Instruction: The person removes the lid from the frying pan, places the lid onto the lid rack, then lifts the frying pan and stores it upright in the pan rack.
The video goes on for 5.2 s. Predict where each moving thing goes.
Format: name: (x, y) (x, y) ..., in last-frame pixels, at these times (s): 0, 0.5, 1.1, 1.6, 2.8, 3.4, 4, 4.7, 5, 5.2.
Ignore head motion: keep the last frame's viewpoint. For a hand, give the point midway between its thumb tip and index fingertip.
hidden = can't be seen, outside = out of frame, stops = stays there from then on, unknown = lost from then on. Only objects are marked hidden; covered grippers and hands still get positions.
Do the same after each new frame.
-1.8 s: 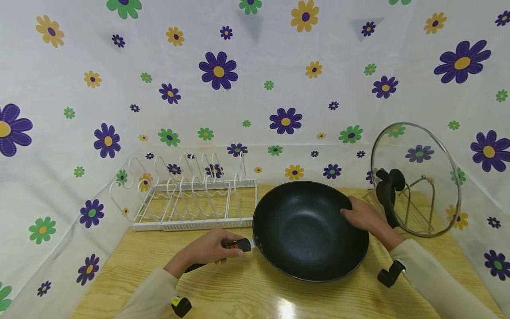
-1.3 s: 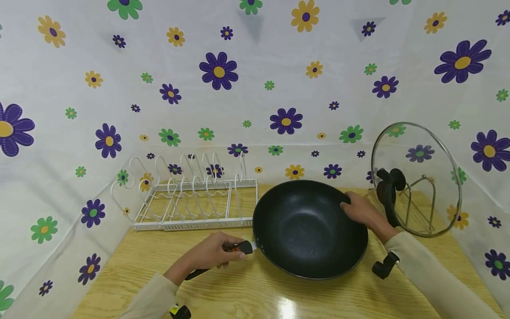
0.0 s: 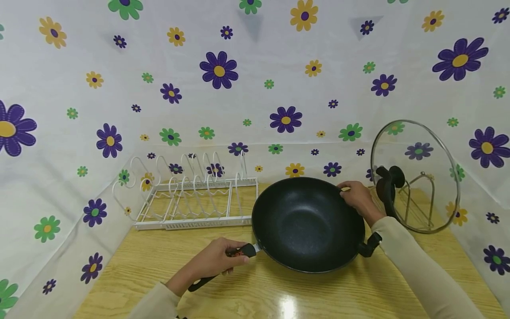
left hand: (243, 246) (244, 247) (245, 253) (249, 258) (265, 265) (269, 266) (270, 265) (271, 260) (276, 261) (279, 262)
right hand: (327, 188) (325, 187) (321, 184) (317, 182) (307, 174) (303, 172) (304, 163) (301, 201) (299, 224) (297, 236)

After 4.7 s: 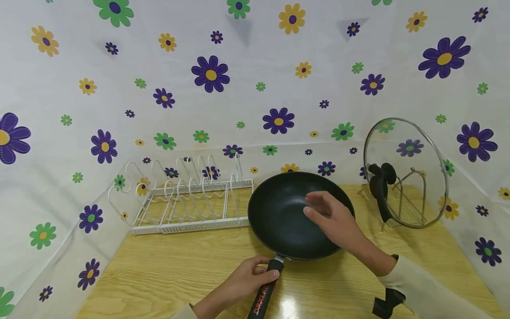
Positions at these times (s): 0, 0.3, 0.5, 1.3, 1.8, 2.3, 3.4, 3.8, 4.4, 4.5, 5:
left hand: (267, 260) (272, 261) (275, 262) (281, 264) (285, 261) (290, 257) (303, 259) stops
right hand: (295, 201) (293, 223) (292, 235) (291, 262) (295, 270) (293, 283) (278, 295) (280, 288) (279, 284) stops

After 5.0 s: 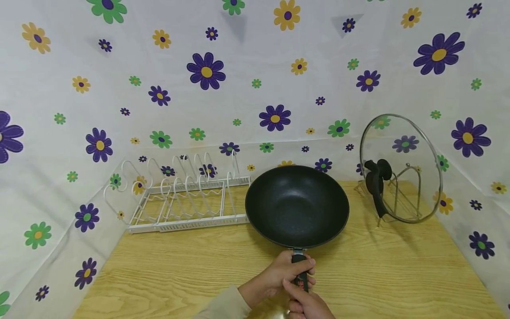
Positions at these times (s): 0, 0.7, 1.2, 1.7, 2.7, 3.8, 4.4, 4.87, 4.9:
black frying pan: (297, 209) (297, 209) (297, 209) (297, 209) (302, 203) (296, 182) (282, 170) (271, 160) (270, 160)
left hand: (303, 256) (302, 258) (302, 261) (302, 262) (308, 263) (304, 251) (295, 242) (286, 233) (286, 233)
right hand: (277, 277) (277, 283) (275, 282) (277, 284) (281, 291) (277, 276) (272, 275) (266, 270) (266, 270)

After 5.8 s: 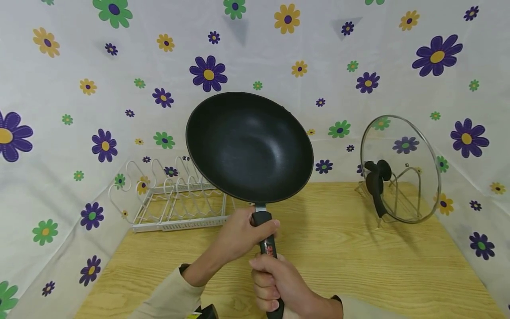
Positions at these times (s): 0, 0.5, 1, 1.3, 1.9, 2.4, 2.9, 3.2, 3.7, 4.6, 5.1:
black frying pan: (250, 150) (241, 146) (233, 143) (230, 140) (219, 136) (214, 131) (210, 129) (209, 127) (203, 124) (192, 124) (187, 125)
left hand: (267, 224) (260, 221) (254, 217) (250, 216) (238, 214) (229, 212) (219, 211) (215, 209) (207, 208) (195, 208) (188, 208)
right hand: (248, 259) (243, 257) (238, 254) (234, 253) (226, 250) (219, 249) (213, 247) (210, 246) (203, 244) (194, 242) (189, 242)

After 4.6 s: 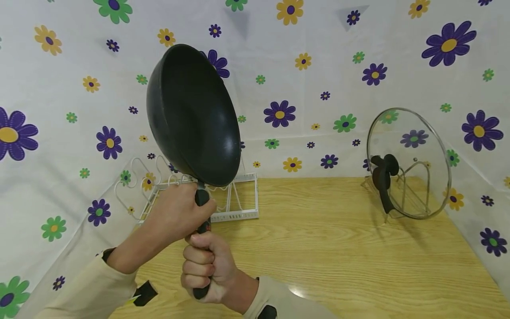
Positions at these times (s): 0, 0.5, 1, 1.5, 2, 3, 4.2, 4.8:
black frying pan: (194, 120) (189, 121) (191, 124) (197, 130) (200, 134) (208, 136) (211, 137) (213, 139)
right hand: (198, 239) (193, 238) (193, 237) (194, 235) (196, 233) (202, 228) unknown

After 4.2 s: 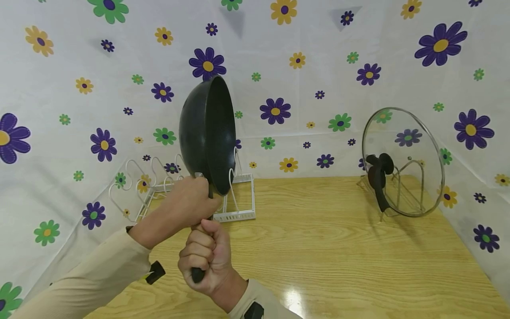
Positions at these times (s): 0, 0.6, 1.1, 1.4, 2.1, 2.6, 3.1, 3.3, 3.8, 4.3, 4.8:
black frying pan: (207, 137) (209, 140) (210, 141) (210, 141) (211, 142) (212, 143) (212, 144) (213, 144) (214, 145) stops
left hand: (202, 202) (204, 203) (205, 203) (205, 203) (206, 203) (208, 203) (209, 205) stops

